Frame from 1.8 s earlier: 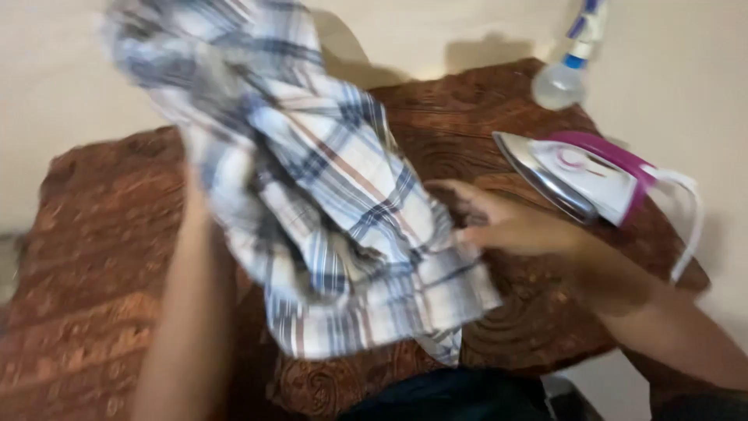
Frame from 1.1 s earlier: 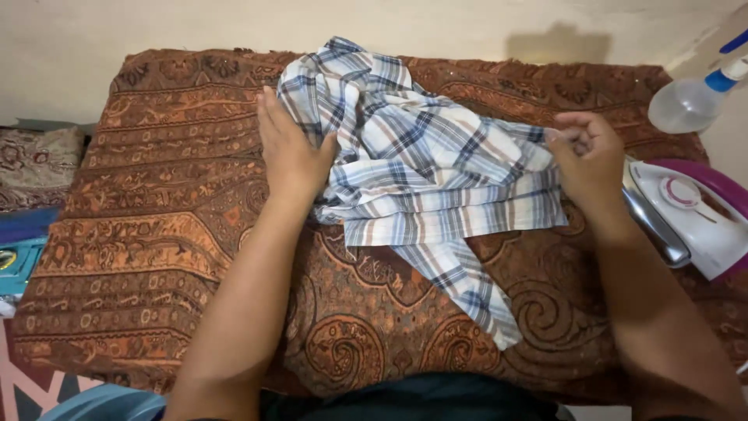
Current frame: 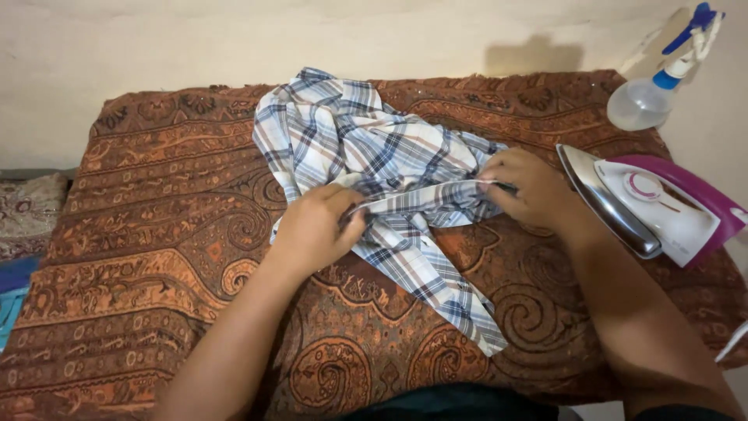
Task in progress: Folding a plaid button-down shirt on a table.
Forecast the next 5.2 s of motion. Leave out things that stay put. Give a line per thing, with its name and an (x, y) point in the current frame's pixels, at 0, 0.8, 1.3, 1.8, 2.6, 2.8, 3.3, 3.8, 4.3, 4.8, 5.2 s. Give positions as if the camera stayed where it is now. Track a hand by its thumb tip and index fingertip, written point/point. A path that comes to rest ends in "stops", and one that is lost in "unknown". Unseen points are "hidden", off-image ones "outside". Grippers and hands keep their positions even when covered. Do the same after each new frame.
blue and white plaid shirt: (376, 171) (377, 176) (375, 177) (374, 173) (340, 167) (330, 166) (310, 172) (321, 163) (396, 154) (398, 152) (406, 151)
white and magenta iron: (652, 205) (652, 205) (652, 205) (652, 205) (652, 205) (652, 205) (652, 205) (652, 205) (652, 205) (638, 209) (695, 207)
left hand: (360, 217)/(360, 208) (314, 247)/(330, 221) (347, 210)/(343, 205) (396, 231)/(396, 193) (179, 148)/(176, 134) (148, 161)/(144, 146) (104, 168)/(124, 164) (138, 153)/(135, 140) (189, 192)/(181, 169) (200, 172)/(195, 161) (199, 180)/(186, 166)
right hand: (486, 191)/(485, 185) (509, 163)/(509, 146) (477, 201)/(482, 178) (472, 186)/(471, 174) (447, 200)/(458, 171) (467, 172)/(474, 162) (431, 210)/(442, 166) (496, 162)/(497, 152) (578, 143)/(588, 120) (630, 171)/(668, 139) (703, 170)/outside

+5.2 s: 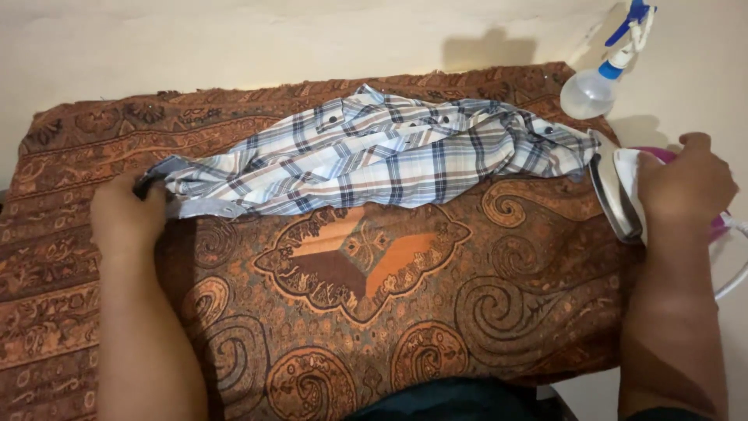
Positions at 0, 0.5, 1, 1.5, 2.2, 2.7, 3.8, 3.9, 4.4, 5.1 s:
blue and white plaid shirt: (374, 152) (362, 154) (410, 144) (425, 138) (428, 144) (434, 145) (430, 147) (432, 145) (430, 147) (427, 150)
white and magenta iron: (640, 193) (613, 193) stops
left hand: (157, 191)/(142, 177) (223, 213)/(204, 189) (274, 213)/(273, 218) (285, 191)/(292, 183) (316, 194)/(315, 187) (334, 194)/(338, 169) (348, 214)/(349, 190) stops
right hand: (647, 158)/(685, 143) (432, 184)/(434, 141) (536, 116)/(516, 99) (411, 193)/(403, 173) (365, 213)/(359, 211) (366, 220)/(356, 215) (354, 203)/(352, 199) (354, 202)/(353, 200) (357, 200)/(354, 206) (358, 201)/(352, 208)

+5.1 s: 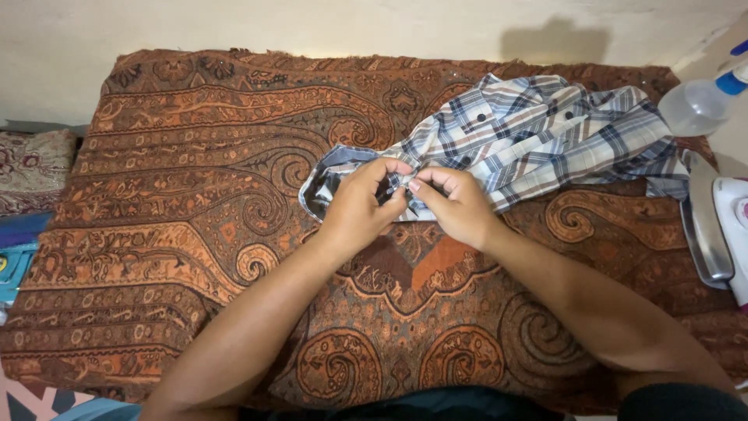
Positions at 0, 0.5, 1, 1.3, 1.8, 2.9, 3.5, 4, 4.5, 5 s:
blue and white plaid shirt: (500, 144) (502, 143) (501, 142) (502, 143) (500, 140) (469, 160) (476, 162) (463, 157) (469, 157) (466, 176)
left hand: (404, 196)/(409, 172) (407, 196)/(408, 172) (401, 192)/(407, 167) (396, 186)/(398, 159) (391, 179)/(393, 155) (339, 166)/(344, 145) (337, 172)/(344, 151) (333, 169)/(338, 147) (327, 164)/(329, 142) (318, 169)/(299, 148)
right hand: (415, 187)/(408, 193) (417, 181)/(407, 186) (412, 183)/(409, 180) (410, 178)/(407, 177) (414, 179)/(409, 173) (575, 127)/(592, 115) (647, 121)/(640, 128) (572, 125)/(566, 91) (624, 94)/(617, 94) (623, 122)/(639, 98)

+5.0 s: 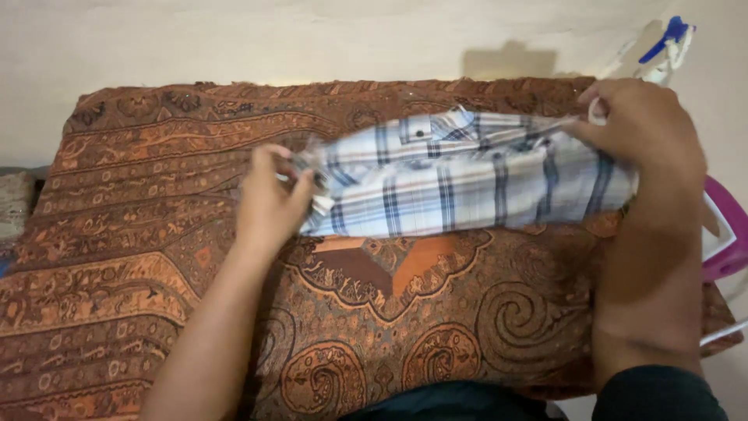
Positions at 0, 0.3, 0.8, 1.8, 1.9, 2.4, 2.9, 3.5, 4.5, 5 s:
blue and white plaid shirt: (444, 175) (431, 181) (410, 193) (434, 184) stops
left hand: (303, 176)/(284, 156) (324, 183)/(291, 164) (334, 151)/(335, 132) (391, 197)/(392, 180) (392, 197)/(391, 179) (392, 199)/(385, 193) (393, 202)/(387, 195) (395, 188)/(393, 181) (391, 186)/(395, 180) (397, 198)/(394, 184)
right hand: (578, 122)/(589, 100) (487, 131)/(487, 127) (406, 181)/(408, 167) (407, 190)/(406, 182) (406, 189)/(404, 182) (403, 179)/(395, 176) (401, 187)/(399, 184) (410, 180)/(403, 181) stops

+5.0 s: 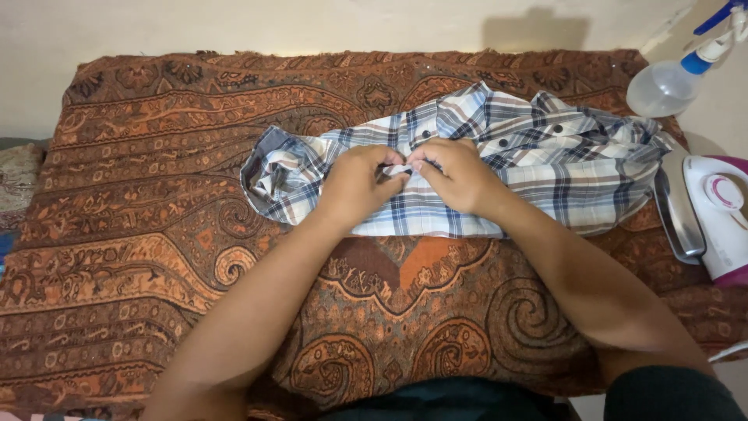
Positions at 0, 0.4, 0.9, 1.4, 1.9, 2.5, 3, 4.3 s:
left hand: (402, 181)/(398, 166) (402, 189)/(397, 156) (421, 178)/(409, 145) (452, 184)/(443, 168) (449, 182)/(445, 169) (457, 168)/(449, 164) (460, 161)/(458, 152) (451, 165)/(457, 162)
right hand: (418, 163)/(412, 167) (459, 150)/(451, 147) (470, 155)/(465, 150) (466, 162)/(463, 157) (466, 155)/(461, 152) (467, 159)/(464, 159) (472, 160)/(467, 165) (467, 172)/(466, 169)

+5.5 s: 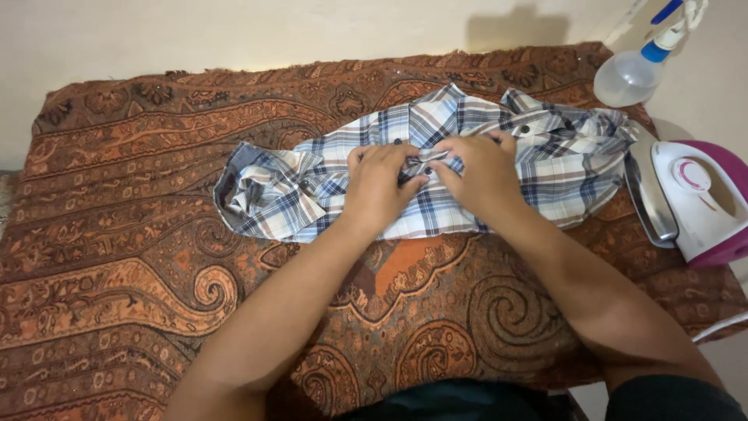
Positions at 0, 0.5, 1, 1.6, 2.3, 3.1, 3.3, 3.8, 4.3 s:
blue and white plaid shirt: (422, 171) (422, 171) (409, 170) (385, 180) (378, 176) stops
left hand: (421, 185)/(419, 153) (334, 159)/(348, 132) (208, 207)/(214, 191) (372, 159)/(380, 135) (420, 181)/(416, 170) (422, 173)/(418, 165) stops
right hand: (438, 166)/(437, 153) (484, 140)/(490, 139) (492, 163)/(498, 151) (430, 159)/(425, 152) (428, 161)/(427, 156) (435, 164)/(429, 167) (434, 164)/(429, 167) (432, 178)/(428, 164) (434, 172)/(432, 166)

